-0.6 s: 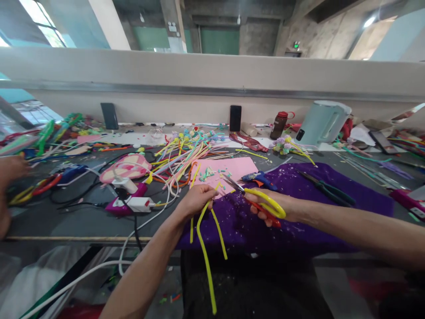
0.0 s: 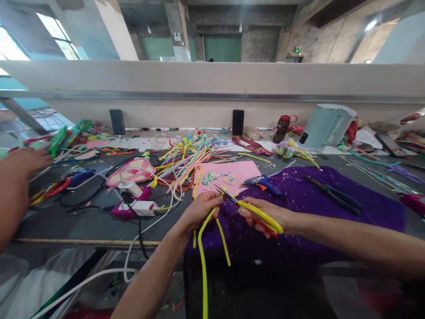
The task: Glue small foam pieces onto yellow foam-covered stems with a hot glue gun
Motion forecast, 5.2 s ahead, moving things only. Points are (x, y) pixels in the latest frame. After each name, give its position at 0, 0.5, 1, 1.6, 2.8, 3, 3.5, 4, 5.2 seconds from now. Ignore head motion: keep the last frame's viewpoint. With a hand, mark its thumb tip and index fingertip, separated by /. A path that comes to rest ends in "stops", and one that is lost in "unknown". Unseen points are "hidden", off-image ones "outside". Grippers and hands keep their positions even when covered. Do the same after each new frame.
scissors with yellow and red handles: (243, 206) (243, 201) (241, 202) (247, 206) (242, 202) (248, 196) (242, 206) (241, 205) (248, 205)
long yellow fuzzy stem: (203, 257) (210, 252) (207, 253) (211, 250) (211, 246) (207, 242) (208, 244) (208, 243) (206, 230)
left hand: (225, 199)/(224, 204) (225, 200)/(218, 211) (223, 203)/(217, 212) (224, 194)/(223, 199) (222, 201)/(216, 211) (215, 198)/(213, 205) (223, 192)/(219, 199) stops
right hand: (239, 212)/(243, 215) (236, 204)/(242, 207) (236, 207)/(240, 208) (244, 212)/(247, 213) (237, 208)/(243, 209) (244, 199)/(249, 203) (239, 217)/(238, 210) (237, 211)/(239, 212) (246, 217)/(246, 211)

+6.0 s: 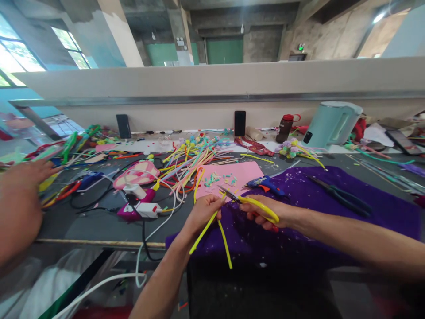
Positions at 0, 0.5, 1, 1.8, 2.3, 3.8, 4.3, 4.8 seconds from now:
scissors with yellow and red handles: (244, 202) (249, 201) (247, 210) (246, 201) (254, 208) (253, 204) (247, 207) (246, 203)
long yellow fuzzy stem: (206, 228) (207, 230) (203, 226) (207, 225) (207, 226) (211, 221) (216, 219) (218, 219)
left hand: (227, 200)/(224, 209) (224, 203)/(220, 210) (227, 198)/(226, 201) (228, 201)/(223, 211) (227, 199)/(226, 205) (224, 199)/(223, 204) (230, 198)/(231, 200) (229, 203)/(226, 211)
right hand: (239, 207)/(245, 209) (245, 206)/(251, 208) (242, 221)/(242, 214) (239, 207)/(245, 209) (251, 215)/(254, 217) (249, 209)/(252, 211) (244, 218)/(244, 212) (241, 207)/(246, 210)

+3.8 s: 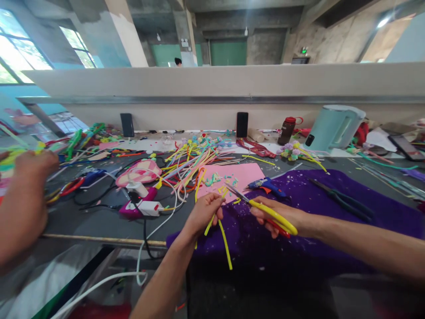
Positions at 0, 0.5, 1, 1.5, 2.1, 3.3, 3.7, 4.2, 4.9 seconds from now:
scissors with yellow and red handles: (254, 205) (248, 208) (247, 204) (255, 204) (246, 211) (248, 214) (248, 208) (250, 203) (258, 200)
long yellow fuzzy stem: (212, 221) (218, 219) (219, 220) (214, 215) (220, 215) (220, 200) (222, 199) (226, 197) (221, 194)
left hand: (226, 199)/(224, 205) (232, 199)/(233, 200) (231, 203)/(227, 211) (225, 198)/(223, 204) (231, 198)/(228, 205) (228, 197)/(223, 185) (228, 196)/(226, 192) (229, 201)/(225, 208) (223, 197)/(222, 203)
right hand: (250, 210)/(253, 212) (245, 219)/(245, 213) (242, 208)/(247, 211) (250, 210)/(254, 214) (242, 218)/(241, 217) (245, 225)/(243, 217) (245, 214)/(247, 217) (245, 205)/(251, 211) (254, 204)/(258, 209)

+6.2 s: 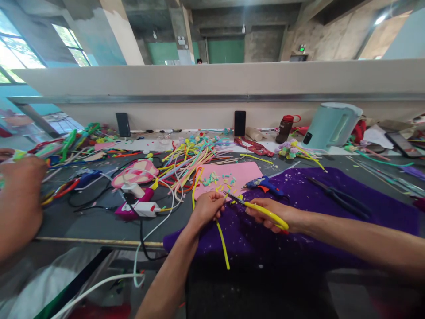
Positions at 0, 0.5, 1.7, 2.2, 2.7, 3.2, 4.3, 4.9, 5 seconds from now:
scissors with yellow and red handles: (251, 206) (246, 213) (261, 202) (265, 208) (266, 210) (267, 210) (269, 214) (270, 216) (279, 216)
yellow stem with bud tip: (221, 232) (221, 232) (221, 232) (221, 232) (221, 232) (221, 232) (222, 232) (209, 224) (209, 225)
yellow fuzzy stem: (193, 199) (193, 199) (193, 199) (196, 210) (191, 209) (194, 210) (203, 181) stops
left hand: (226, 200)/(224, 203) (227, 200)/(225, 201) (213, 183)/(217, 181) (201, 182)/(204, 181) (198, 178)/(198, 180) (211, 180)/(212, 182) (214, 207)/(206, 213) (211, 203)/(209, 211) (211, 201)/(210, 209)
right hand: (246, 210)/(252, 213) (242, 224)/(241, 217) (258, 208)/(261, 210) (264, 215)/(267, 217) (265, 218)/(268, 220) (266, 219)/(268, 221) (268, 221)/(266, 221) (271, 225)/(266, 223) (278, 225)/(267, 216)

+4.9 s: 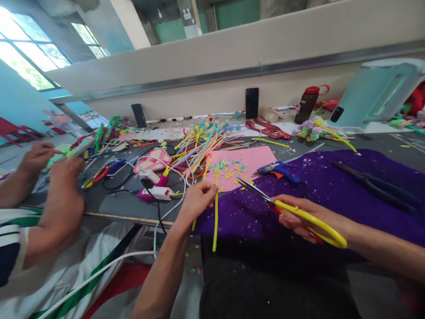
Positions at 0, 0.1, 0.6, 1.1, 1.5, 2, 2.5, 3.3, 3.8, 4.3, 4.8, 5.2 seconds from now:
scissors with yellow and red handles: (280, 205) (290, 204) (346, 192) (334, 188) (332, 184) stops
yellow stem with bud tip: (216, 208) (215, 210) (228, 205) (225, 193) (239, 183) (242, 186) (242, 187) (220, 177) (223, 179) (231, 186) stops
left hand: (218, 189)/(217, 196) (217, 187)/(217, 194) (229, 186)/(222, 187) (227, 178)/(223, 173) (243, 165)/(240, 170) (247, 169)/(243, 173) (244, 170)/(246, 168) (224, 159)/(226, 158) (227, 160)/(228, 160) (236, 167)/(239, 166) (234, 164)/(238, 168) (236, 163)/(239, 168)
right hand: (281, 214)/(275, 211) (288, 215)/(277, 203) (344, 203)/(339, 182) (337, 198)/(332, 181) (282, 185)/(277, 191) (266, 167)/(266, 175) (267, 174)/(263, 175) (268, 185)/(262, 186) (270, 173)/(261, 173) (256, 185)/(249, 186) (249, 176)/(243, 172) (245, 172)/(244, 170)

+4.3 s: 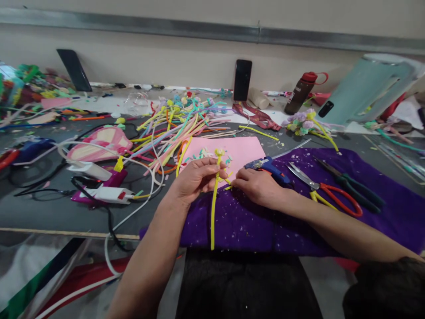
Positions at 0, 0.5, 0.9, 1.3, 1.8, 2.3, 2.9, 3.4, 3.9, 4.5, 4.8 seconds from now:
yellow stem with bud tip: (214, 198) (213, 199) (214, 199) (215, 200) (219, 194) (223, 199) (223, 192) (221, 196) (223, 202) (227, 201) (226, 200)
small yellow snippet: hidden (231, 173) (232, 172) (228, 164) (230, 160) (225, 161) (224, 159) (227, 164) stops
right hand: (242, 186)/(234, 186) (236, 177)/(229, 172) (233, 174)/(230, 171) (231, 166)/(228, 163) (234, 159)/(234, 161) (226, 162)/(226, 163) (231, 159)/(227, 159) (232, 163)/(231, 164) (232, 164)/(231, 165) (231, 165)/(231, 169) (232, 168)/(232, 170)

